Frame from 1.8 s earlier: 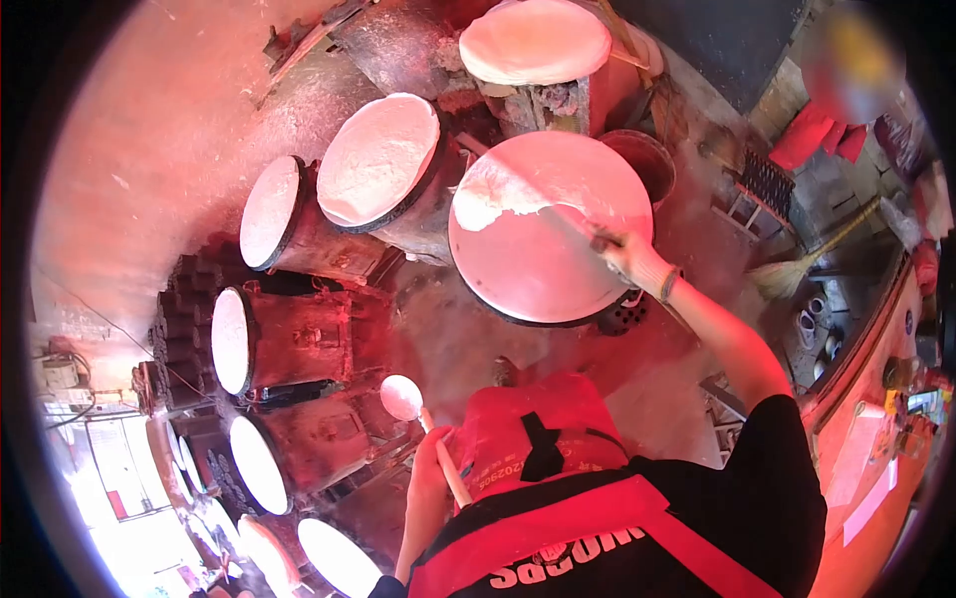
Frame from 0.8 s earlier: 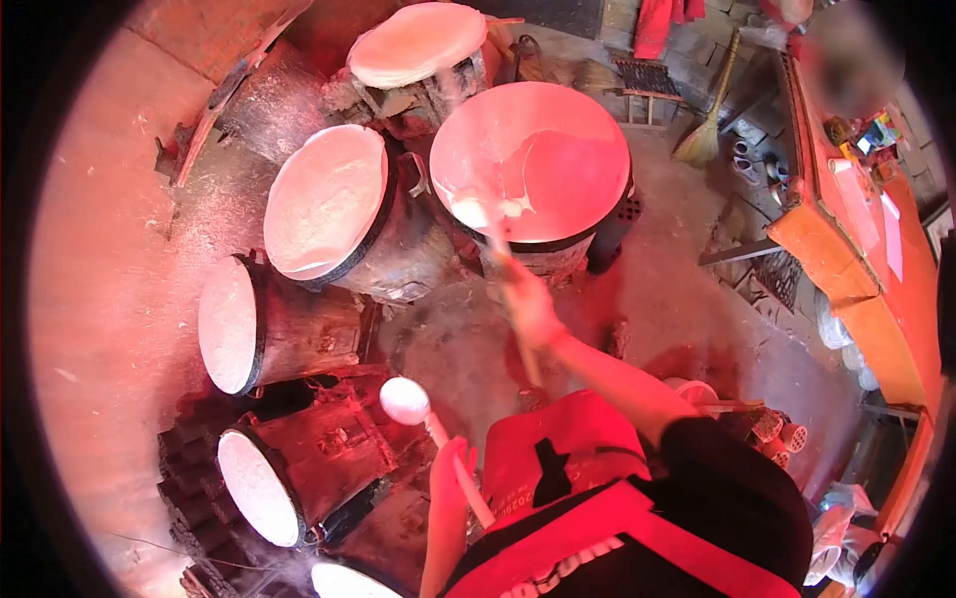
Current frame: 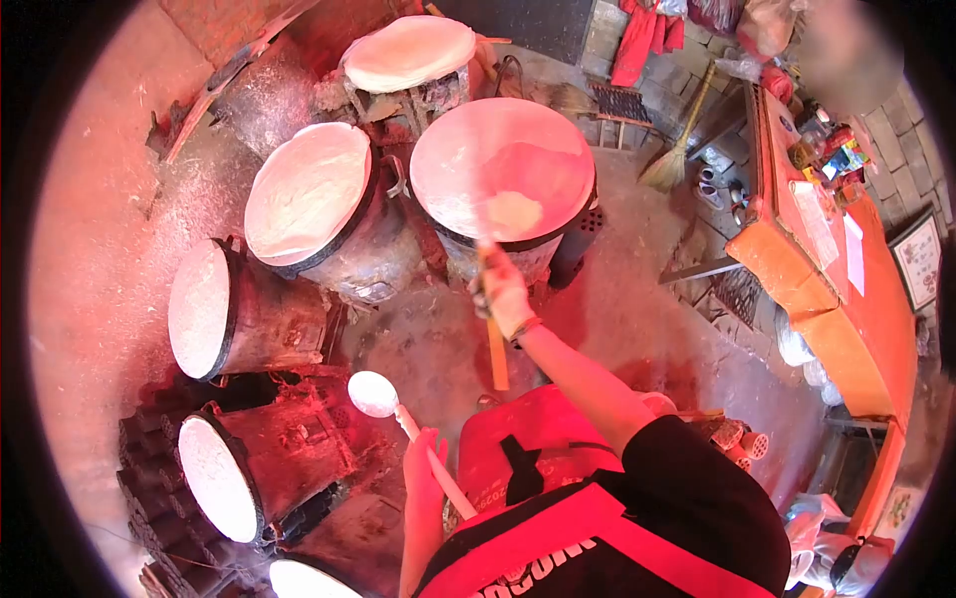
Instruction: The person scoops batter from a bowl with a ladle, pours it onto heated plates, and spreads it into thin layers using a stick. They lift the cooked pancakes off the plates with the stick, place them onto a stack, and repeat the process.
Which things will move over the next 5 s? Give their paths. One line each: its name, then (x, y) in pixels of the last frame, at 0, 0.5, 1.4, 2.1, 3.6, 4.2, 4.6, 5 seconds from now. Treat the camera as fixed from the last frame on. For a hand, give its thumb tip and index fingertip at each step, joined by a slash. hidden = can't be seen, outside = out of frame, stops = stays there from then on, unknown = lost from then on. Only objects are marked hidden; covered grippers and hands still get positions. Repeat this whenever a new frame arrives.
metal ladle with pale handle: (408, 428) (447, 374) (469, 343) (449, 334) (479, 236) (427, 273) (399, 404) (290, 396)
long flat wooden spreading stick: (487, 262) (533, 249) (585, 170) (592, 212) (515, 263) (547, 251) (420, 256) (264, 267)
left hand: (427, 432)/(428, 429) (466, 380)/(466, 379) (494, 347)/(485, 345) (470, 344)/(470, 343) (488, 239)/(482, 239) (435, 274)/(441, 273) (404, 400)/(408, 397) (299, 392)/(301, 393)
right hand: (484, 258)/(482, 244) (547, 257)/(534, 260) (588, 176)/(586, 168) (591, 220)/(588, 213) (528, 311)/(528, 279) (580, 289)/(573, 260) (505, 290)/(485, 256) (288, 248)/(284, 240)

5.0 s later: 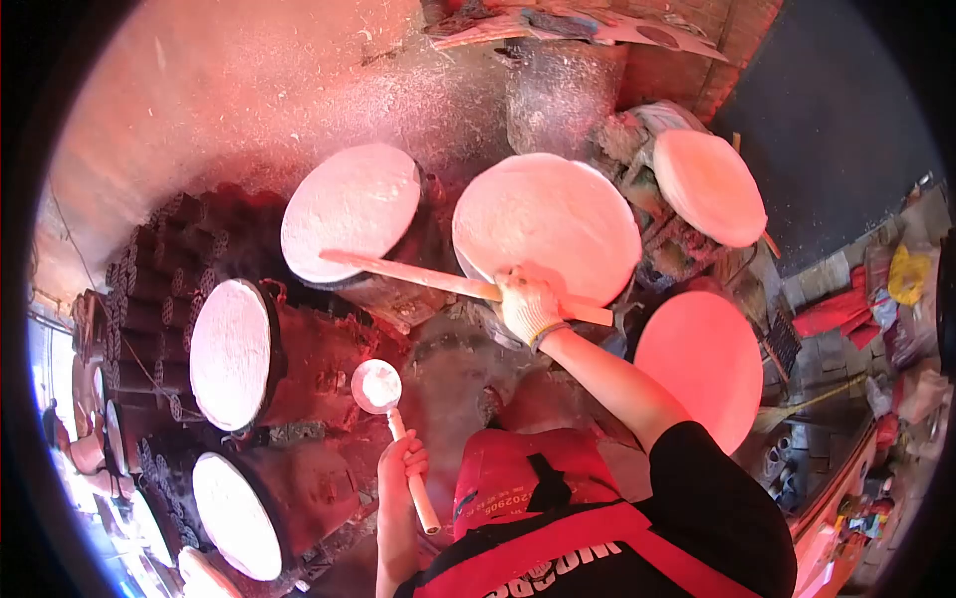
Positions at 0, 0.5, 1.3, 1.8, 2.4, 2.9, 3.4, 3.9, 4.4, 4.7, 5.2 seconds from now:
metal ladle with pale handle: (396, 428) (406, 337) (481, 495) outside outside outside outside hidden outside outside (471, 363)
long flat wooden spreading stick: (466, 286) (793, 98) (755, 243) outside outside outside outside hidden outside outside (521, 358)
thin round pancake: (545, 229) (687, 124) (710, 187) hidden hidden hidden hidden hidden hidden (708, 186) (708, 186)
left hand: (409, 434)/(409, 434) (415, 346)/(415, 348) (487, 495)/(497, 482) outside outside outside outside unknown
right hand: (505, 296)/(507, 283) (773, 103)/(768, 109) (736, 236)/(737, 237) outside outside outside outside outside outside (522, 596)/outside (642, 399)/(627, 377)

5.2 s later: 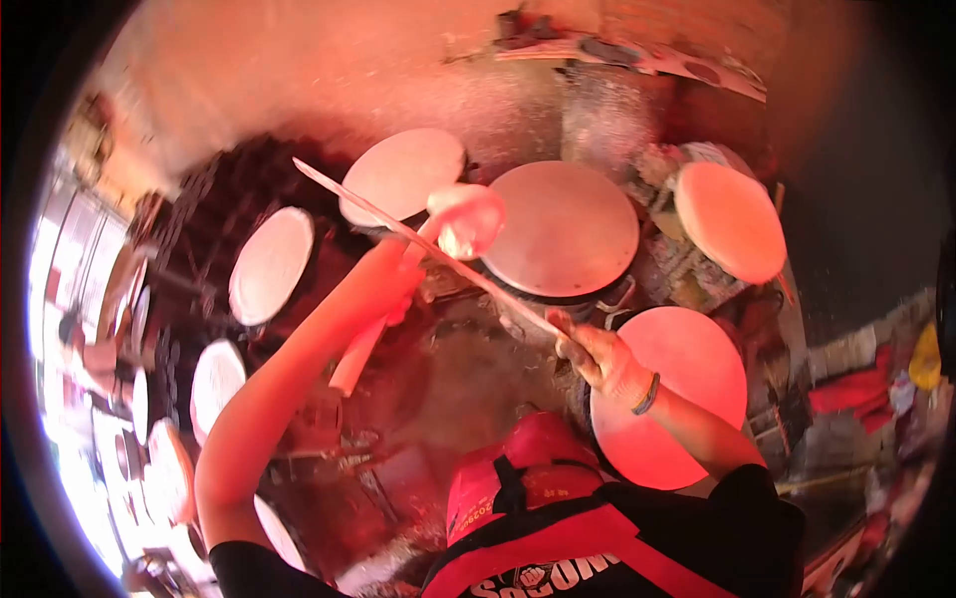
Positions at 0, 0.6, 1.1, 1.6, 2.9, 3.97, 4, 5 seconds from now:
metal ladle with pale handle: (418, 251) (580, 235) (551, 97) (442, 213) (422, 269) (422, 285) (422, 286) (415, 288)
long flat wooden spreading stick: (466, 274) (606, 303) (569, 255) (546, 240) (542, 238) (567, 246) (566, 245) (586, 256)
left hand: (420, 278)/(414, 272) (582, 243)/(579, 234) (545, 105)/(559, 115) (441, 221)/(426, 236) (419, 273)/(430, 291) (423, 289)/(438, 298) (422, 290)/(438, 299) (412, 295)/(427, 308)
right hand: (568, 348)/(558, 322) (589, 348)/(602, 332) (561, 265)/(582, 257) (532, 239)/(550, 244) (539, 247)/(547, 242) (595, 276)/(587, 269) (600, 274)/(593, 267) (600, 292)/(598, 283)

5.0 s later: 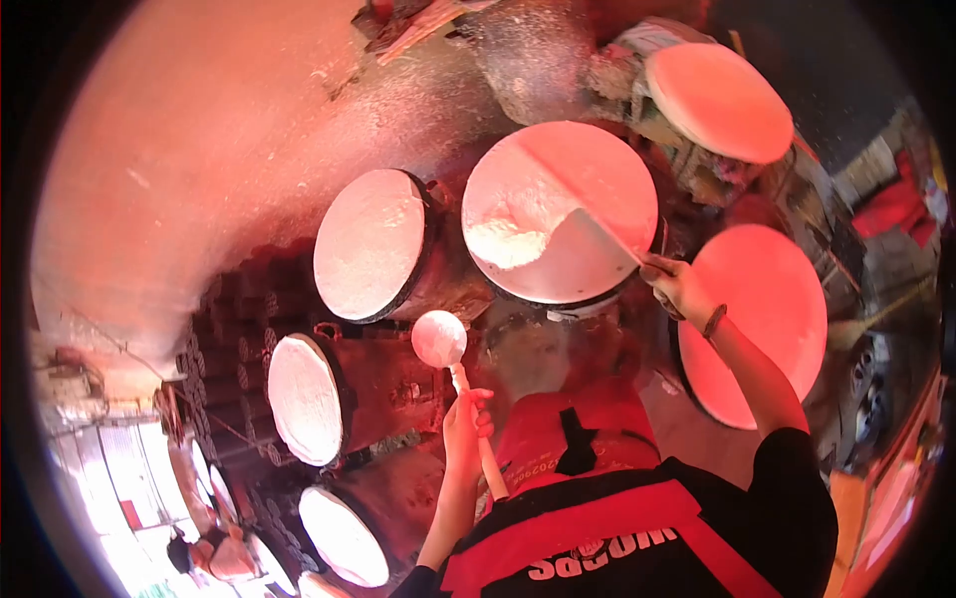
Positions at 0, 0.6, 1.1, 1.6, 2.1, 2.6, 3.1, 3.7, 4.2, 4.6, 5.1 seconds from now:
metal ladle with pale handle: (460, 383) (384, 439) (377, 446) (397, 448) (433, 435) (497, 407) (506, 403) (514, 333) (504, 337) (449, 417) (368, 539)
long flat wooden spreading stick: (615, 239) (450, 258) (493, 311) (476, 320) (544, 338) (593, 288) (641, 295) (624, 322) (625, 314) (535, 349) (333, 455)
left hand: (463, 392)/(485, 395) (384, 449)/(403, 455) (383, 455)/(397, 460) (400, 458)/(421, 465) (439, 447)/(459, 453) (485, 427)/(506, 418) (508, 415)/(520, 420) (522, 339)/(525, 343) (513, 342)/(517, 348) (458, 426)/(463, 426) (381, 542)/(383, 545)
right hand: (652, 276)/(642, 262) (450, 267)/(448, 261) (483, 327)/(490, 316) (480, 327)/(481, 321) (539, 332)/(535, 332) (592, 299)/(592, 282) (623, 317)/(630, 295) (626, 354)/(631, 331) (622, 339)/(621, 321) (564, 394)/(566, 367) (363, 449)/(360, 440)

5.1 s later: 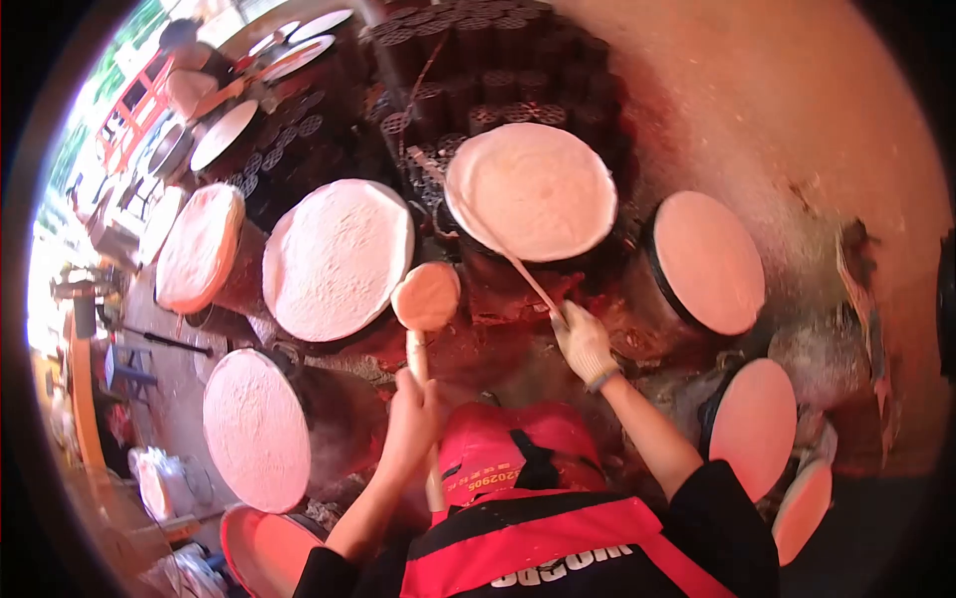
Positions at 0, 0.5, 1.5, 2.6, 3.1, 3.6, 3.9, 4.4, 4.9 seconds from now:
metal ladle with pale handle: (418, 356) (354, 354) (192, 447) (314, 252) (578, 144) (584, 128) (552, 126) (465, 222) (444, 279)
long flat wooden spreading stick: (518, 266) (452, 194) (185, 141) (487, 171) (657, 210) (612, 206) (616, 222) (550, 192) (545, 195)
thin round pancake: (530, 190) (523, 185) (163, 204) (197, 242) stops
left hand: (429, 382)/(423, 384) (359, 364)/(368, 360) (195, 446)/(199, 444) (323, 257)/(326, 263) (573, 162)/(567, 153) (584, 148)/(579, 145) (556, 146)/(546, 142) (465, 230)/(475, 231) (445, 286)/(468, 309)
right hand: (554, 318)/(561, 310) (518, 206)/(521, 200) (171, 160)/(173, 163) (543, 213)/(530, 222) (675, 230)/(663, 218) (610, 211)/(615, 203) (610, 231)/(612, 225) (554, 189)/(552, 189) (542, 192)/(545, 187)

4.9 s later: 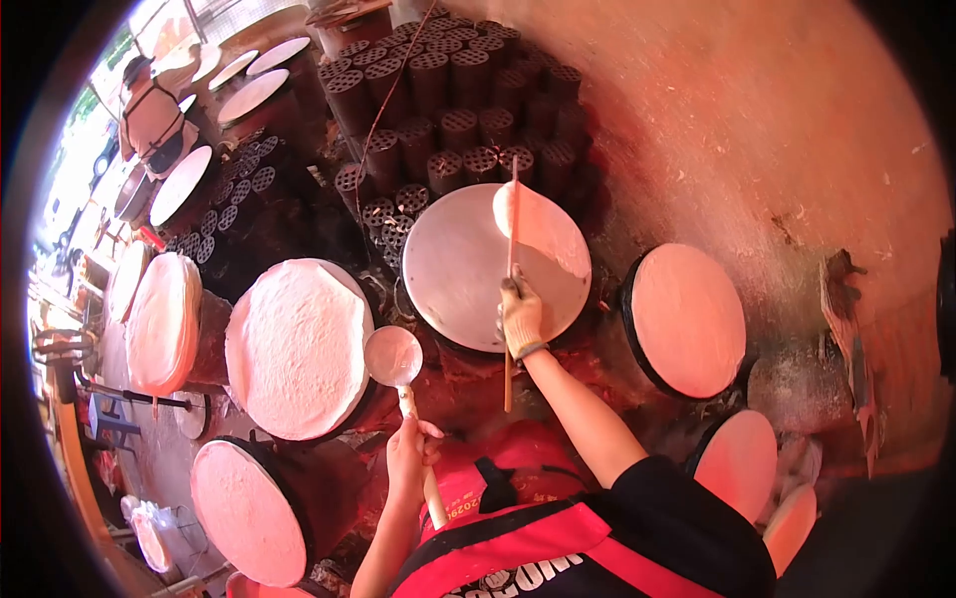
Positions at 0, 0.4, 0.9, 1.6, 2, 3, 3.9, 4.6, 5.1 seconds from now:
metal ladle with pale handle: (406, 404) (441, 418) (482, 445) (489, 434) (496, 440) (362, 535) (408, 518) (467, 477) (509, 447)
long flat wooden spreading stick: (511, 281) (571, 281) (584, 265) (540, 267) (557, 284) (403, 308) (507, 371) (539, 356) (565, 354)
left hand: (409, 412)/(435, 434) (446, 418)/(469, 428) (479, 442)/(495, 442) (481, 434)/(502, 435) (492, 437)/(511, 440) (366, 543)/(388, 551) (412, 525)/(436, 536) (470, 486)/(491, 495) (515, 454)/(535, 463)
right hand: (507, 281)/(510, 270) (565, 292)/(561, 289) (585, 277)/(575, 271) (592, 273)/(571, 273) (613, 296)/(594, 298) (399, 316)/(403, 302) (509, 382)/(502, 370) (550, 367)/(542, 366) (596, 368)/(578, 365)

